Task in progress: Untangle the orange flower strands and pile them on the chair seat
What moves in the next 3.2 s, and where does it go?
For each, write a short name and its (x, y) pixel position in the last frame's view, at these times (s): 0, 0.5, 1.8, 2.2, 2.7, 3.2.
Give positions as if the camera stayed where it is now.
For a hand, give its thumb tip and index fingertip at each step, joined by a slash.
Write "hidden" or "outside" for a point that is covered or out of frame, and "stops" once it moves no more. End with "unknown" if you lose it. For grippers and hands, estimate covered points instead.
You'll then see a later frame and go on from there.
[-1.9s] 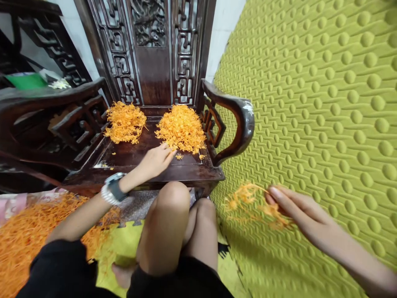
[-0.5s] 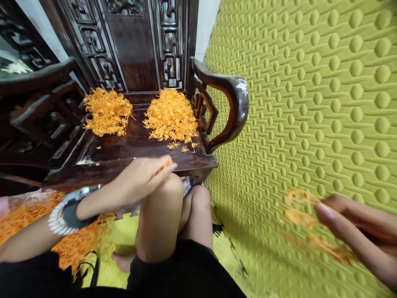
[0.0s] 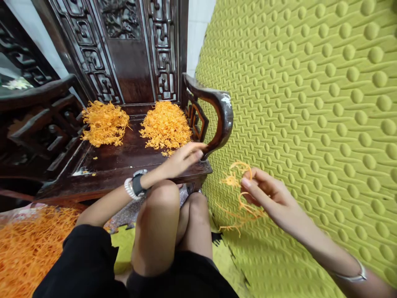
left hand: (202, 156)/(204, 146) (177, 160)/(175, 164) (104, 229)/(100, 222) (103, 239)/(107, 233) (39, 242)/(15, 251) (100, 137)/(98, 127)

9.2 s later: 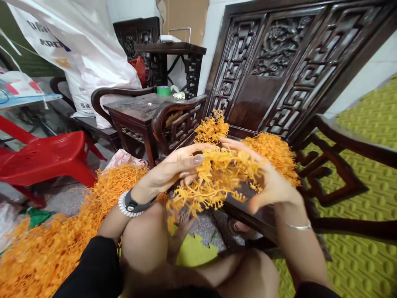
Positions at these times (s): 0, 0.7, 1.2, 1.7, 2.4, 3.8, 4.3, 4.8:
orange flower strand: (208, 180) (172, 189) (179, 155) (217, 134) (372, 211) (299, 287) outside outside
tangled bunch of orange flower strands: (233, 168) (215, 123) (210, 110) hidden hidden hidden hidden hidden
left hand: (204, 156)/(214, 150) (180, 168)/(172, 180) (170, 132)/(174, 141) (210, 123)/(227, 134) (373, 243)/(381, 211) unknown

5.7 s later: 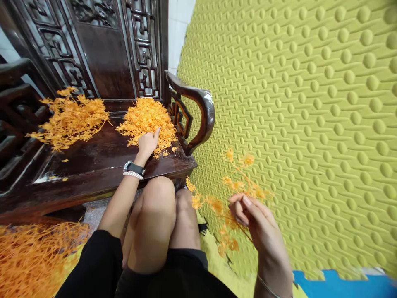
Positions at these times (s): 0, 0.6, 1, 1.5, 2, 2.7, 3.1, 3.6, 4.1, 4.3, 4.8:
orange flower strand: (230, 203) (245, 208) (242, 186) (218, 173) (216, 182) (211, 218) (238, 212) (228, 210) (212, 198) (209, 214) (220, 203)
left hand: (158, 129)/(155, 141) (156, 127)/(153, 140) (189, 143)/(184, 129) (207, 148)/(219, 163) (214, 155)/(225, 174) (153, 110)/(160, 136) (171, 118)/(159, 132) (164, 115)/(161, 133) (222, 157)/(194, 171) (196, 137)/(180, 156) (155, 90)/(142, 114)
right hand: (242, 196)/(229, 202) (258, 201)/(244, 207) (246, 189)/(235, 188) (218, 183)/(214, 193) (214, 184)/(207, 186) (230, 205)/(234, 230) (259, 195)/(245, 187) (240, 182)/(243, 165) (202, 198)/(206, 197) (205, 189)/(213, 205) (231, 171)/(227, 183)

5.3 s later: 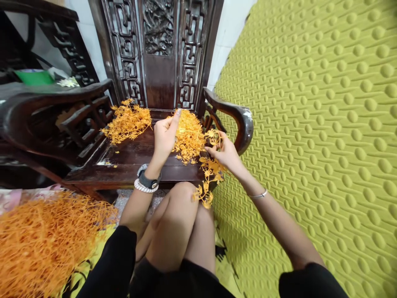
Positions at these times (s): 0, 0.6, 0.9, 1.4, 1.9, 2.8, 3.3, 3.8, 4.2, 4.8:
orange flower strand: (210, 168) (223, 155) (231, 127) (222, 120) (217, 124) (217, 176) (217, 196) (227, 142) (228, 132) (236, 203)
left hand: (182, 110)/(169, 133) (180, 108)/(171, 131) (169, 101)/(164, 127) (169, 98)/(163, 124) (168, 102)/(165, 127) (181, 102)/(175, 130) (179, 97)/(168, 123) (161, 103)/(155, 127) (166, 100)/(161, 125) (207, 113)/(192, 136)
right hand: (207, 147)/(213, 131) (216, 116)/(219, 129) (219, 101)/(221, 96) (212, 85)/(225, 91) (213, 89)/(214, 94) (197, 150)/(214, 156) (224, 163)/(246, 175) (217, 123)/(219, 126) (218, 98)/(225, 112) (235, 168)/(263, 186)

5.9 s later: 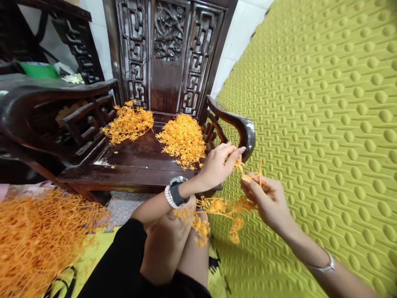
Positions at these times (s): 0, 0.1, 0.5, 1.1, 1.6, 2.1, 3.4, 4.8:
orange flower strand: (225, 207) (225, 208) (230, 215) (248, 246) (220, 214) (201, 222) (240, 193) (358, 236)
left hand: (243, 150)/(235, 164) (244, 151)/(237, 165) (258, 156)/(246, 163) (229, 123)/(222, 132) (204, 139)/(195, 136) (221, 184)/(226, 185) (90, 202)/(83, 208) (168, 141)/(170, 141)
right hand: (241, 177)/(252, 196) (242, 178)/(251, 197) (252, 184)/(260, 206) (277, 195)/(276, 220) (243, 179)/(232, 180) (214, 189)/(217, 210) (264, 175)/(258, 177) outside/(394, 250)

